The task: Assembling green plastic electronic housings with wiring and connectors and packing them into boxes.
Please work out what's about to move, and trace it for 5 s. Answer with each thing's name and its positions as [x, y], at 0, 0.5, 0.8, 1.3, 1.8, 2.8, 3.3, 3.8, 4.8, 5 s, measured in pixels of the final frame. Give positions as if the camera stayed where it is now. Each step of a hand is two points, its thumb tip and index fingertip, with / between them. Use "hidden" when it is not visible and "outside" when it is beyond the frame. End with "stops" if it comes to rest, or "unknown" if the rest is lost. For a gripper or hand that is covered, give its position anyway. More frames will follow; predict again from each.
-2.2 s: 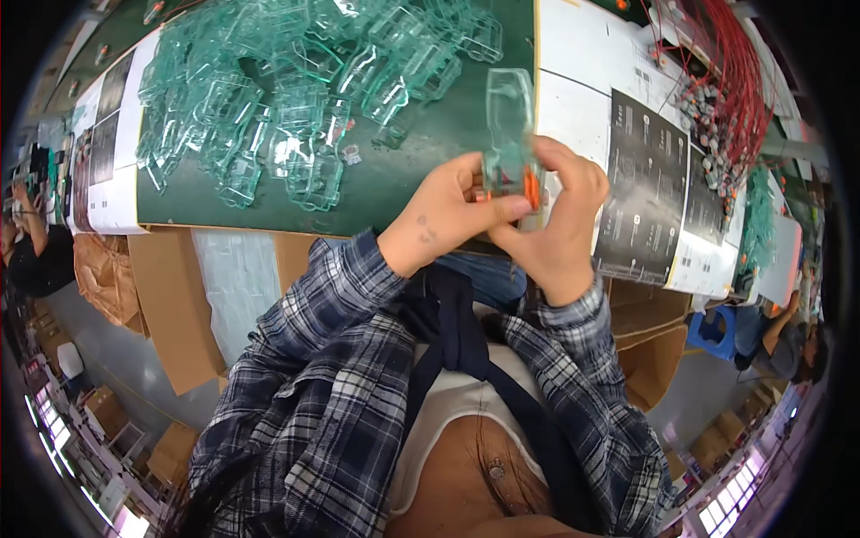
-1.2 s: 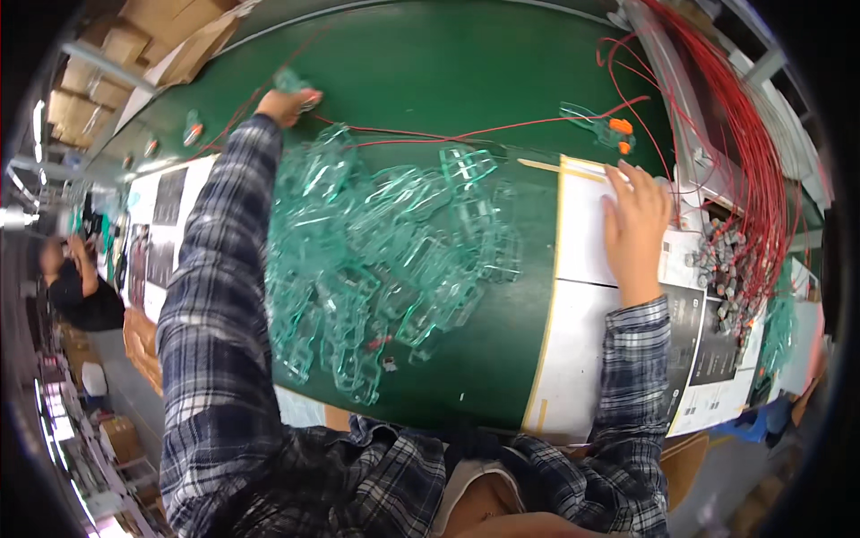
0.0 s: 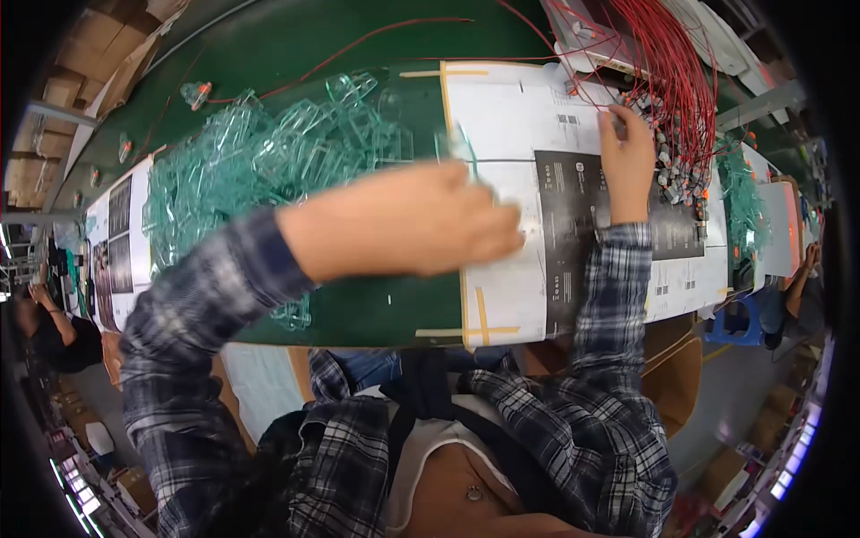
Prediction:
green housing base with orange gears: [464, 168] [437, 255] [418, 253] [429, 251] [439, 240] [435, 243] [434, 243] [424, 239] [423, 241] [426, 249]
small motor with red and black wires: hidden [506, 215] [426, 247] [431, 249] [450, 240] [450, 239] [453, 238] [448, 241] [448, 237] hidden
clear green housing cover: hidden hidden hidden hidden hidden hidden hidden hidden [446, 228] [429, 241]
left hand: [455, 233]/[503, 222] [439, 295]/[462, 273] [432, 286]/[431, 262] [427, 286]/[431, 265] [440, 282]/[449, 255] [447, 277]/[452, 252] [447, 280]/[452, 255] [463, 278]/[451, 261] [462, 280]/[444, 229] [456, 277]/[424, 222]
right hand: [594, 118]/[607, 108] [503, 249]/[501, 210] [436, 254]/[439, 243] [444, 251]/[449, 246] [458, 292]/[466, 293] [458, 286]/[462, 279] [473, 281]/[479, 275] [471, 259]/[466, 237] [485, 257]/[497, 199] [449, 279]/[462, 224]

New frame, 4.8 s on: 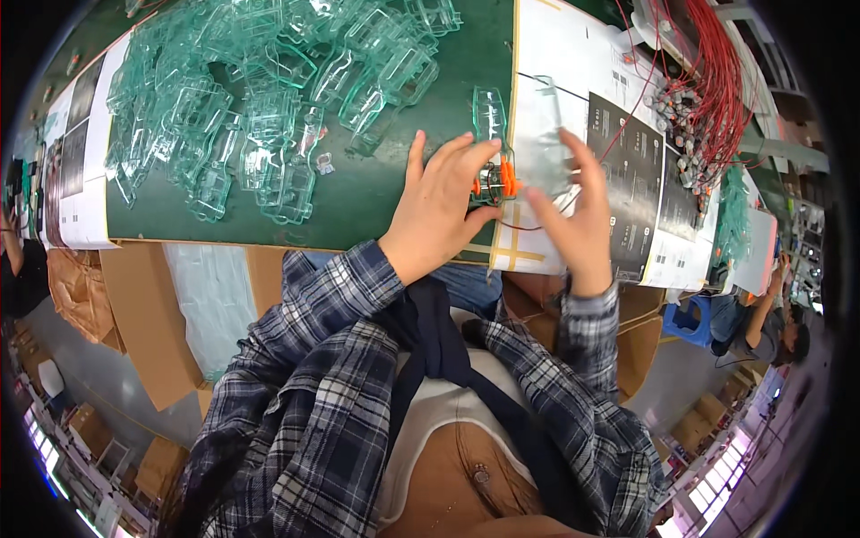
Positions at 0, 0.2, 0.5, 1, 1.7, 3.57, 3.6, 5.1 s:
green housing base with orange gears: [490, 148] [492, 158] [499, 148] [548, 135] outside [107, 27] [107, 27] hidden
clear green housing cover: [544, 137] [493, 150] [499, 140] [551, 130] outside [108, 25] [108, 25] hidden
green housing base with orange gears: hidden hidden hidden hidden outside [497, 164] [495, 169] [490, 159]
small motor with red and black wires: hidden hidden hidden hidden hidden [548, 155] [529, 160] [488, 167]
left hand: [491, 212]/[498, 145] [484, 206]/[476, 130] [492, 209]/[465, 118] [509, 188]/[504, 133] outside [478, 215]/[493, 174] [475, 217]/[485, 175] [460, 206]/[470, 184]
right hand: [526, 191]/[560, 132] [479, 207]/[516, 147] [478, 193]/[514, 138] [517, 170]/[517, 103] [596, 65]/[597, 38] [556, 168]/[565, 131] [532, 172]/[540, 139] [505, 171]/[511, 169]

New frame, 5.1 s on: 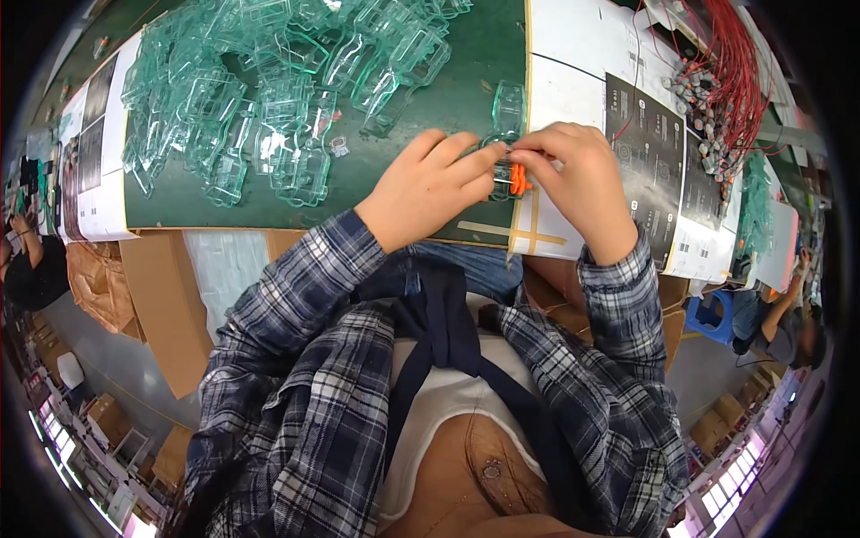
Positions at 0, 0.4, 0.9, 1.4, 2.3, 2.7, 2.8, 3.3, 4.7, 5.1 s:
green housing base with orange gears: [505, 141] [511, 138] [508, 135] [509, 133] [517, 145] [510, 127] [509, 128] [520, 133] outside hidden
clear green housing cover: hidden hidden hidden hidden [425, 56] [558, 113] [559, 119] [512, 128] outside hidden
left hand: [474, 196]/[484, 171] [485, 193]/[503, 163] [492, 194]/[506, 164] [495, 194]/[509, 164] [520, 201]/[511, 173] [520, 203]/[526, 146] [520, 203]/[526, 139] [502, 194]/[496, 110] outside outside
right hand: [522, 156]/[528, 154] [501, 207]/[512, 217] [518, 186]/[530, 187] [520, 200]/[524, 194] [456, 57]/[413, 36] [562, 153]/[582, 107] [562, 169]/[581, 124] [502, 189]/[536, 141] [591, 65]/[599, 32] [603, 63]/[605, 36]

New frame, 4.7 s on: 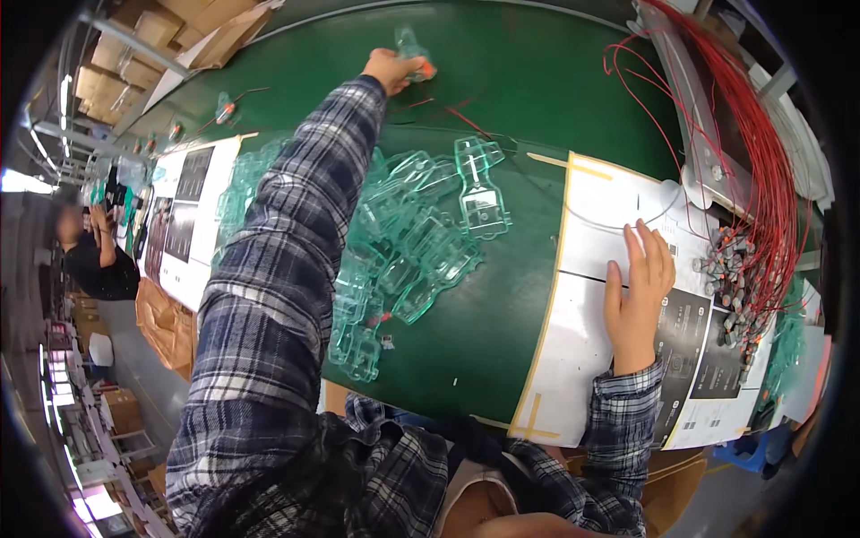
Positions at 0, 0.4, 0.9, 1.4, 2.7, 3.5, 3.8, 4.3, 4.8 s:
stack of clear green housing shells: hidden hidden hidden [253, 474] [281, 433] [263, 429] [267, 427] [236, 435] [156, 199]
left hand: [424, 56]/[408, 68] [495, 91]/[474, 53] [507, 398]/[515, 341] [444, 430]/[448, 406] [314, 431]/[321, 443] [284, 420]/[280, 428] [283, 425]/[276, 432] [249, 429]/[248, 434] [203, 191]/[207, 178]
right hand: [617, 265]/[629, 230] [626, 267]/[632, 237] [635, 259]/[643, 232] [630, 241]/[634, 217] [577, 344]/[553, 288] [609, 348]/[577, 296] [587, 369]/[555, 314] [576, 378]/[548, 322] [551, 381]/[526, 330]

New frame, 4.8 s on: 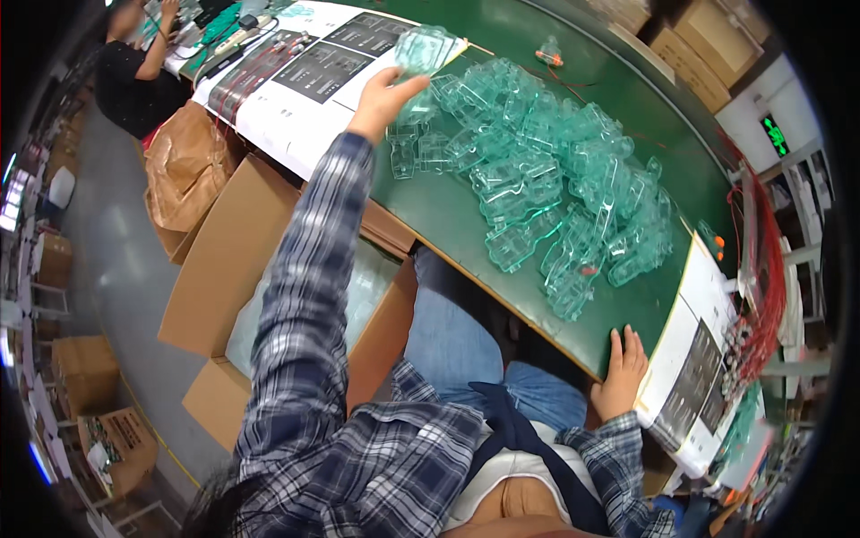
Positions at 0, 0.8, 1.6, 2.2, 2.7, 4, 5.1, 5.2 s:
thin white packing sheet: [365, 289] [365, 289] [314, 308] [442, 315] [576, 380] hidden hidden hidden
green housing base with orange gears: [712, 241] [712, 241] [712, 241] [712, 241] [712, 241] [712, 241] [667, 147] [675, 152]
left hand: [425, 82]/[408, 72] [315, 104]/[302, 87] [326, 320]/[317, 318] [512, 361]/[511, 353] [638, 455]/[664, 434] [671, 407]/[682, 416] [672, 168]/[654, 137] [676, 168]/[664, 140]
right hand: [608, 380]/[616, 333] [605, 374]/[618, 331] [622, 378]/[639, 333] [596, 369]/[622, 310] [669, 421]/[667, 389] [685, 467]/[685, 470] [712, 491]/[714, 490] [732, 488]/[735, 484]

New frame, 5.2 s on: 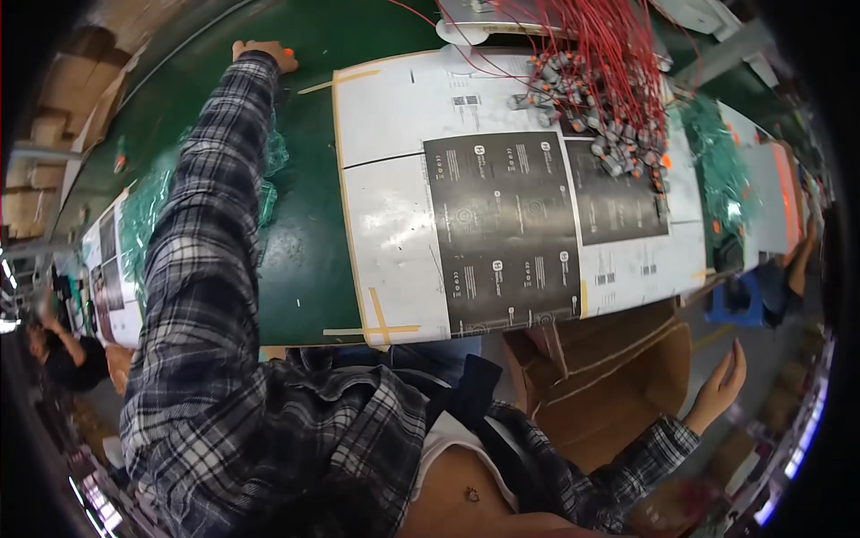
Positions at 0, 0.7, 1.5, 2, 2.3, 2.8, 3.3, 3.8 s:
green housing base with orange gears: [279, 56] [338, 255] [328, 253] [329, 242] [329, 243] [327, 248] [323, 242] [323, 235]
small motor with red and black wires: hidden [523, 107] [367, 245] [368, 235] [363, 237] [366, 238] hidden hidden
clear green housing cover: hidden [267, 89] [267, 89] [267, 89] [267, 89] [267, 89] [267, 89] [279, 67]
left hand: [299, 62]/[275, 53] [357, 301]/[375, 268] [364, 285]/[356, 268] [367, 278]/[366, 252] [367, 277]/[366, 252] [368, 279]/[363, 254] [384, 280]/[369, 261] [381, 277]/[374, 262]
right hand: [727, 352]/[735, 339] [528, 139]/[522, 114] [370, 245]/[381, 240] [390, 281]/[399, 284] [373, 269]/[385, 269] [390, 277]/[391, 270] [307, 207]/[299, 188] [267, 82]/[257, 67]

